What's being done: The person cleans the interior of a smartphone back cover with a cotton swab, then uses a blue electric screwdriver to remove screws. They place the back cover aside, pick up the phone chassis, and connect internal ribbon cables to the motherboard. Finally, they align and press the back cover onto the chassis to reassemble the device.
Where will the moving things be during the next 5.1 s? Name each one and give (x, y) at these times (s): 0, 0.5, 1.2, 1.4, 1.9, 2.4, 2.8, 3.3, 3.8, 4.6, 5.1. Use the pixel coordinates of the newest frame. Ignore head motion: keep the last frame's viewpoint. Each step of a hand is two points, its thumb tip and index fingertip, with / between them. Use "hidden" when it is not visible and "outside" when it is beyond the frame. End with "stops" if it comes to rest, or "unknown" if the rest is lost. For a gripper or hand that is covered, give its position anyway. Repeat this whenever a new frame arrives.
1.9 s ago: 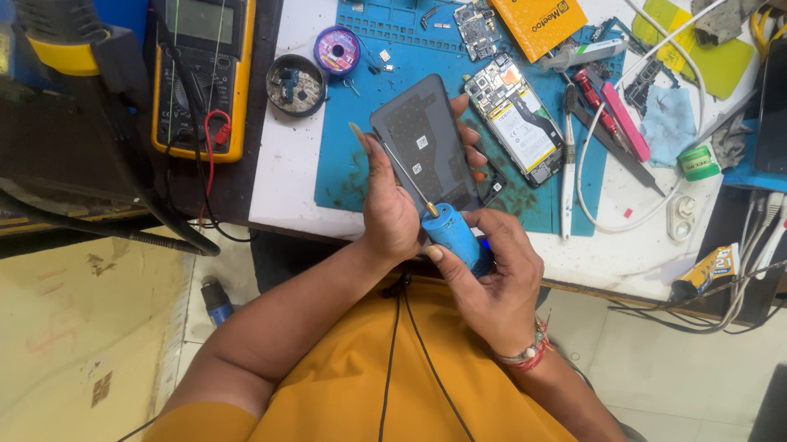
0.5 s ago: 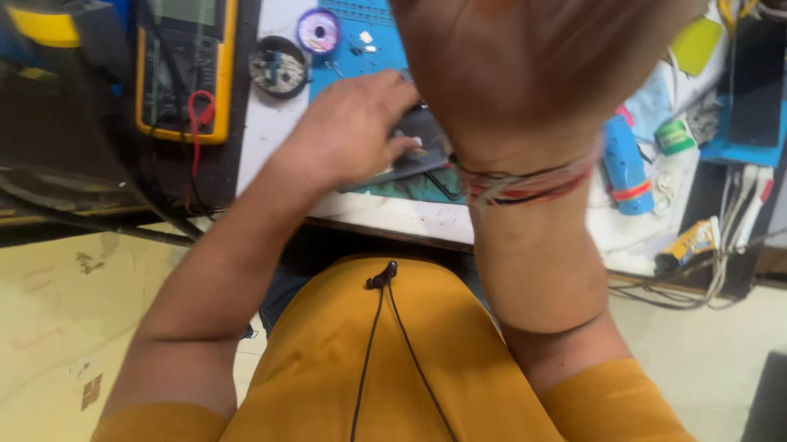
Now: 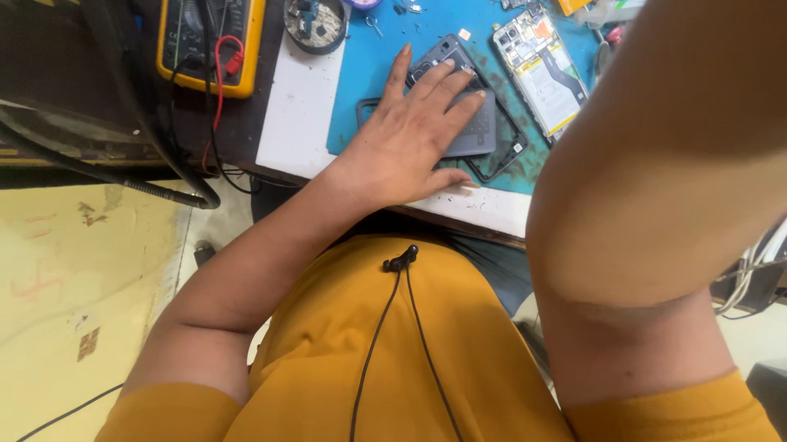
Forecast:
gray phone back cover: (467, 126) (449, 127) (428, 60) (414, 59) (436, 59) (425, 61) (401, 50) (398, 65) (399, 138) (333, 81) (333, 81)
black phone midframe: (492, 123) (492, 123) (492, 123) (492, 123) (492, 123) (492, 123) (461, 117) (472, 113) (495, 119) (495, 119) (516, 113)
left hand: (467, 181)/(477, 92) (442, 168)/(452, 89) (432, 118)/(426, 52) (439, 123)/(438, 69) (417, 105)/(419, 72) (422, 96)/(415, 63) (356, 94)/(372, 59) (346, 112)/(375, 87) (376, 160)/(399, 153) (443, 134)/(499, 53) (443, 76)/(487, 64)
right hand: outside (693, 34)/(621, 21) (683, 109)/(539, 77) (671, 102)/(535, 73) unknown

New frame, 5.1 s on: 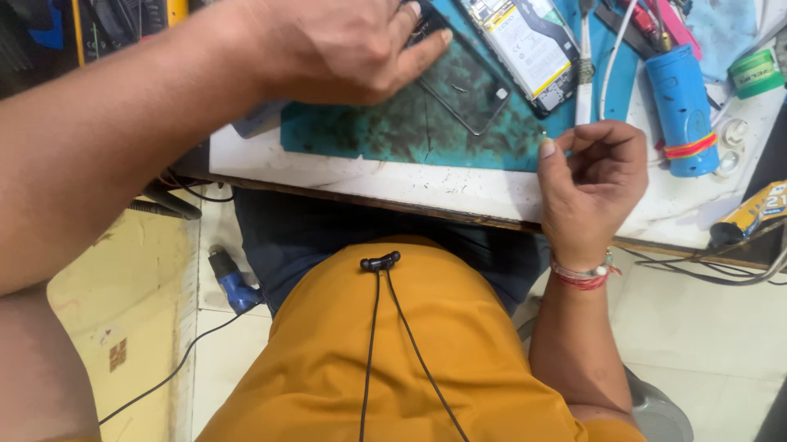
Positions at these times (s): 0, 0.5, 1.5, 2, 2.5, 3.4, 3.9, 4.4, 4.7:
black phone midframe: (453, 68) (440, 104) (420, 162) (415, 152) (421, 156) (426, 150) stops
small silver side button: (544, 134) (415, 96) (498, 138) (504, 124) (440, 123) (458, 124) (457, 123) stops
right hand: (547, 144)/(582, 138) (423, 100)/(437, 83) (505, 146)/(535, 138) (506, 132)/(546, 110) (460, 129)/(483, 104) (488, 107)/(500, 97) (480, 116)/(493, 106) (481, 130)/(486, 116) (475, 130)/(480, 123)

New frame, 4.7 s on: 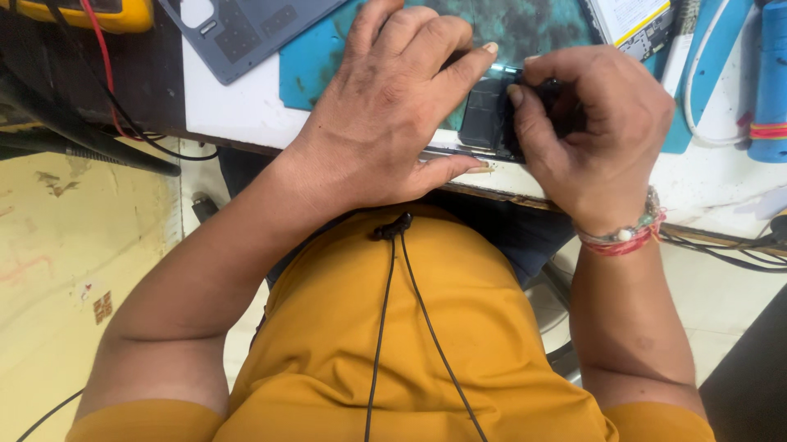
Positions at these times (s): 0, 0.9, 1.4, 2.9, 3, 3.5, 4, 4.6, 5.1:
black phone midframe: (470, 110) (469, 107) (469, 108) (472, 97) stops
small silver side button: (505, 70) (506, 70) (494, 72) (496, 105) (492, 108) (540, 86) (512, 95) (549, 89) (523, 80)
left hand: (470, 168)/(481, 54) (473, 163)/(481, 48) (477, 170)/(485, 43) (450, 104)/(472, 97) (446, 106)/(472, 99) (487, 139)/(499, 96) (461, 114)/(488, 94) (492, 163)/(510, 142) (478, 189)/(495, 83)
right hand: (527, 88)/(538, 79) (530, 83)/(538, 76) (511, 80)/(540, 69) (554, 87)/(596, 56) (522, 110)/(559, 72) (541, 109)/(557, 73) (510, 119)/(524, 79) (536, 148)/(557, 92) (535, 118)/(576, 88)

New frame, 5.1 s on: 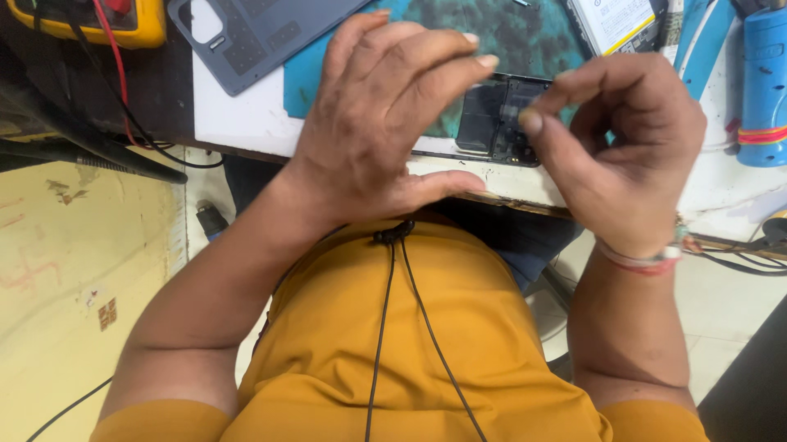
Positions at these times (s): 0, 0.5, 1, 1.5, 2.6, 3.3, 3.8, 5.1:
small silver side button: (514, 83) (492, 76) (488, 71) (492, 68) (498, 67) stops
left hand: (473, 190)/(487, 86) (460, 170)/(462, 82) (469, 170)/(465, 77) (478, 168)/(468, 70) (478, 165)/(469, 64) (475, 162)/(469, 66) (474, 160)/(460, 63) (472, 165)/(459, 76)
right hand: (527, 120)/(565, 90) (517, 81)/(538, 77) (511, 76)/(531, 75) (517, 76)/(539, 71) (533, 122)/(505, 84) (524, 132)/(502, 86) (525, 138)/(511, 85) (527, 137)/(522, 93)

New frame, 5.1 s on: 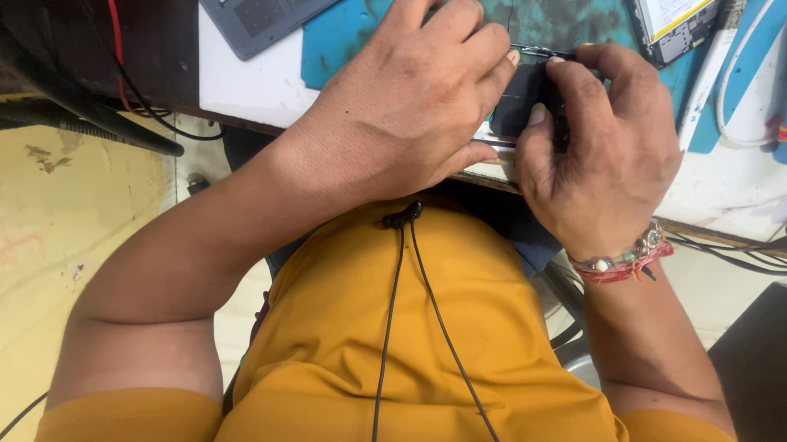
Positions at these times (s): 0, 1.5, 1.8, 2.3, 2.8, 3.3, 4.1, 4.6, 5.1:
black phone midframe: (507, 98) (504, 100) (505, 100) (504, 102) (504, 103) (504, 101) (493, 107) (554, 39) (529, 60)
left hand: (497, 152)/(492, 54) (496, 156)/(492, 51) (499, 151)/(492, 47) (494, 157)/(493, 54) (497, 152)/(494, 47) (496, 154)/(493, 49) (489, 166)/(497, 67) (513, 191)/(466, 106) (479, 178)/(441, 106)
right hand: (558, 125)/(558, 77) (546, 132)/(530, 78) (546, 134)/(530, 74) (546, 135)/(530, 80) (548, 135)/(536, 77) (546, 131)/(532, 68) (536, 187)/(526, 191) (617, 28)/(576, 74) outside

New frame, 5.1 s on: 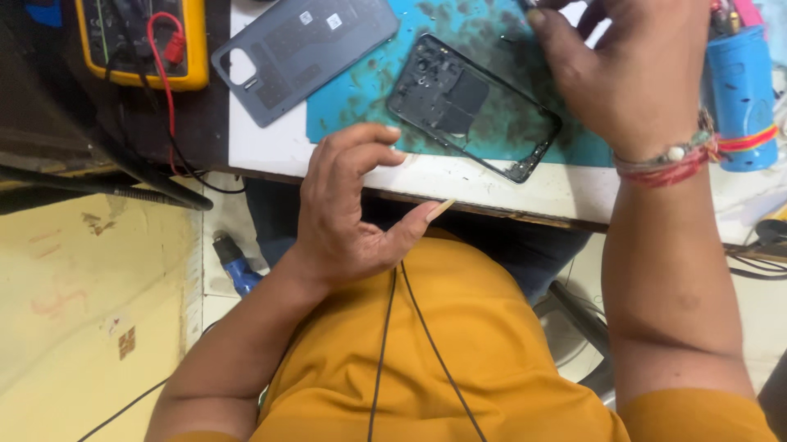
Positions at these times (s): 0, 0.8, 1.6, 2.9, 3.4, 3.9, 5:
black phone midframe: (473, 107) (489, 124) (484, 128) (486, 133) (483, 132) (481, 131) (491, 134)
short silver side button: (529, 5) (532, 57) (472, 89) stops
left hand: (440, 207)/(395, 152) (454, 174)/(451, 61) (458, 186)/(442, 83) (462, 188)/(443, 98) (456, 188)/(444, 109) (453, 186)/(448, 107) (465, 181)/(457, 105)
right hand: (514, 43)/(519, 31) (542, 64)/(583, 37) (489, 89)/(512, 84) (509, 104)/(519, 86) (517, 111)/(519, 100) (519, 113)/(518, 105) (533, 104)/(520, 92)

